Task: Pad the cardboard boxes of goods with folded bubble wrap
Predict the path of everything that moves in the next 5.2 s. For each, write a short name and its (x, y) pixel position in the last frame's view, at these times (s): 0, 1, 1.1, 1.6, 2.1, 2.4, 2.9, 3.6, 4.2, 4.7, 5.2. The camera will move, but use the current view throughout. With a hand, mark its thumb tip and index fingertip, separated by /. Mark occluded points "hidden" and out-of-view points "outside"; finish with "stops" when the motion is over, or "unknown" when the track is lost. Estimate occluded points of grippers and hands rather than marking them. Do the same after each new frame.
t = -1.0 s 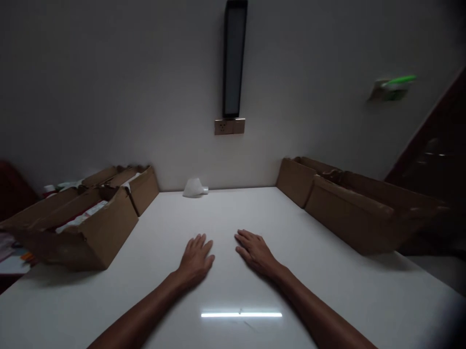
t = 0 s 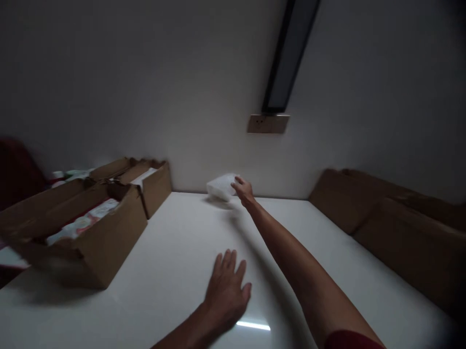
cardboard box with red snack packets: (417, 252) (359, 263) (331, 271) (288, 291) (216, 270) (202, 258) (205, 261) (208, 260) (211, 260) (213, 265) (220, 263)
bubble wrap strip: (222, 186) (286, 264) (286, 264) (286, 264) (286, 264) (286, 264) (286, 264) (333, 223) (396, 271) (393, 326) (393, 326)
left hand: (249, 284)/(244, 261) (239, 280)/(231, 251) (241, 287)/(230, 251) (253, 322)/(242, 267) (194, 313)/(184, 282) (186, 300)/(173, 277) (190, 301)/(177, 279) (188, 299)/(176, 272) (188, 300)/(175, 272) (190, 303)/(177, 274) (194, 295)/(181, 269)
right hand: (224, 182)/(227, 179) (389, 266)/(387, 271) (373, 295)/(365, 295) outside/(374, 343) (294, 300)/(269, 274) (267, 261)/(257, 253) (275, 218)/(267, 204) (276, 206)/(273, 192) (326, 209)/(320, 207) (318, 227)/(312, 231) (276, 292)/(262, 263)

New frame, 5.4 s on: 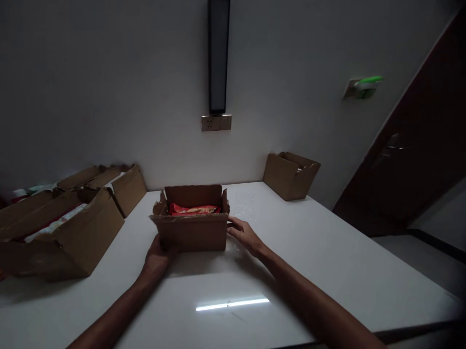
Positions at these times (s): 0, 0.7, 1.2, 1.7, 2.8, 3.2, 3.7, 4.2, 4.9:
cardboard box with red snack packets: (192, 219) (199, 204) stops
bubble wrap strip: (242, 210) (242, 210) (239, 229) (244, 262) (245, 275) (243, 271) (244, 283) (242, 292) (236, 286)
left hand: (177, 243)/(169, 232) (181, 227)/(178, 219) (172, 231)/(169, 222) (236, 318)/(239, 271) (229, 299)/(234, 277) (232, 290)/(234, 267) (228, 295)/(232, 272) (227, 308)/(234, 281) (220, 288)/(209, 266)
right hand: (226, 228)/(219, 216) (226, 216)/(219, 212) (246, 251)/(242, 248) (255, 294)/(246, 292) (262, 305)/(253, 295) (259, 308)/(248, 295) (264, 317)/(256, 291) (261, 311)/(251, 297) (255, 299)/(248, 288)

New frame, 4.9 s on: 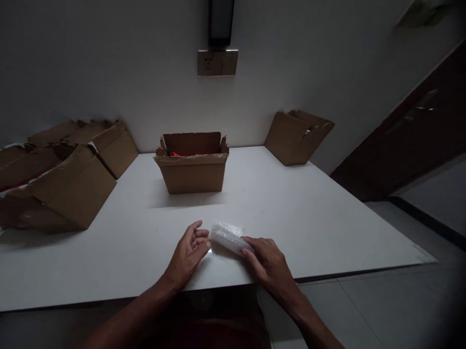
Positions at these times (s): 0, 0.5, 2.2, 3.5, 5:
cardboard box with red snack packets: (193, 165) (193, 165) (196, 220) stops
bubble wrap strip: (229, 238) (224, 253) (267, 180) (185, 182) (180, 221)
left hand: (213, 240)/(204, 222) (223, 255)/(215, 226) (144, 246)/(157, 245) (138, 250)/(148, 245) (138, 246)/(147, 241)
right hand: (245, 248)/(240, 240) (233, 260)/(230, 237) (274, 191)/(272, 173) (192, 179)/(201, 182) (195, 218)/(197, 223)

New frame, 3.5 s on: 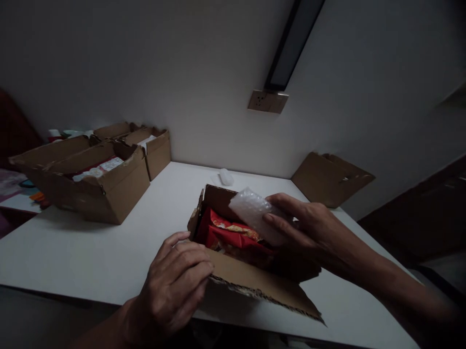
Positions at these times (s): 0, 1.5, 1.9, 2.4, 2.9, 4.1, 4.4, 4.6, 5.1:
cardboard box with red snack packets: (246, 252) (242, 251) (244, 245) (246, 245) (267, 233) (178, 162) (175, 156) stops
bubble wrap strip: (256, 213) (229, 247) (224, 248) (240, 253) (268, 237) (187, 156) (183, 149) stops
left hand: (200, 272)/(216, 270) (198, 267)/(213, 265) (205, 255)/(219, 253) (185, 254)/(184, 227) (234, 244)/(222, 216) (184, 197)/(173, 184) (183, 189)/(173, 177) (182, 188)/(173, 177) (181, 191)/(184, 184)
right hand: (267, 213)/(266, 216) (246, 248)/(245, 253) (240, 250)/(242, 254) (338, 280)/(328, 273) (298, 266)/(292, 264) (189, 186)/(191, 171) (186, 178)/(186, 166) (185, 176)/(185, 164) (189, 181)/(187, 180)

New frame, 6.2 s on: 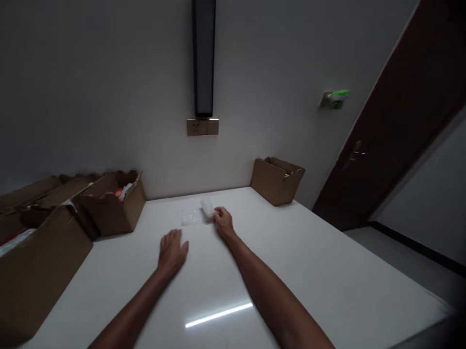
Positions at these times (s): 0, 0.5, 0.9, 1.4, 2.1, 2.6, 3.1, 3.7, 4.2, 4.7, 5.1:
cardboard box with white carton: (277, 180) (277, 180) (277, 180) (280, 185) (293, 267) (296, 274) (212, 259) (159, 260) stops
bubble wrap strip: (204, 210) (200, 212) (200, 212) (200, 212) (200, 212) (200, 212) (200, 212) (202, 204) (220, 210) (219, 206) (256, 218)
left hand: (183, 242)/(181, 232) (205, 244)/(206, 235) (207, 244)/(207, 235) (206, 244)/(207, 235) (206, 258)/(212, 248) (243, 344)/(227, 276) (186, 302)/(178, 274) (137, 289)/(124, 275) (136, 288)/(121, 273) (138, 287)/(124, 272) (138, 288)/(125, 272)
right hand: (210, 211)/(212, 208) (230, 212)/(226, 209) (264, 181)/(259, 176) (280, 175)/(278, 178) (404, 307)/(385, 278) (344, 322)/(325, 290) (258, 298)/(245, 269) (199, 220)/(195, 207) (255, 219)/(250, 217) (221, 208)/(222, 206) (273, 212)/(273, 214)

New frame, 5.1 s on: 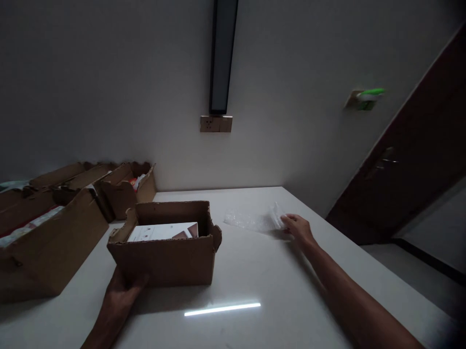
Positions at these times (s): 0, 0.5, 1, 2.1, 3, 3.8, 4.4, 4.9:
cardboard box with white carton: (165, 244) (182, 238) (208, 209) stops
bubble wrap strip: (264, 219) (279, 231) (279, 231) (286, 229) (286, 337) (283, 295) (273, 305) (269, 305)
left hand: (147, 267)/(136, 253) (163, 261)/(154, 247) (188, 234)/(182, 222) (179, 232)/(174, 220) outside (263, 298)/(267, 276) (251, 335)/(263, 318) (246, 314)/(251, 291)
right hand: (282, 215)/(281, 217) (227, 267)/(225, 241) (234, 236)/(230, 224) (305, 226)/(307, 221) outside outside/(285, 334) outside/(282, 343) outside/(281, 341)

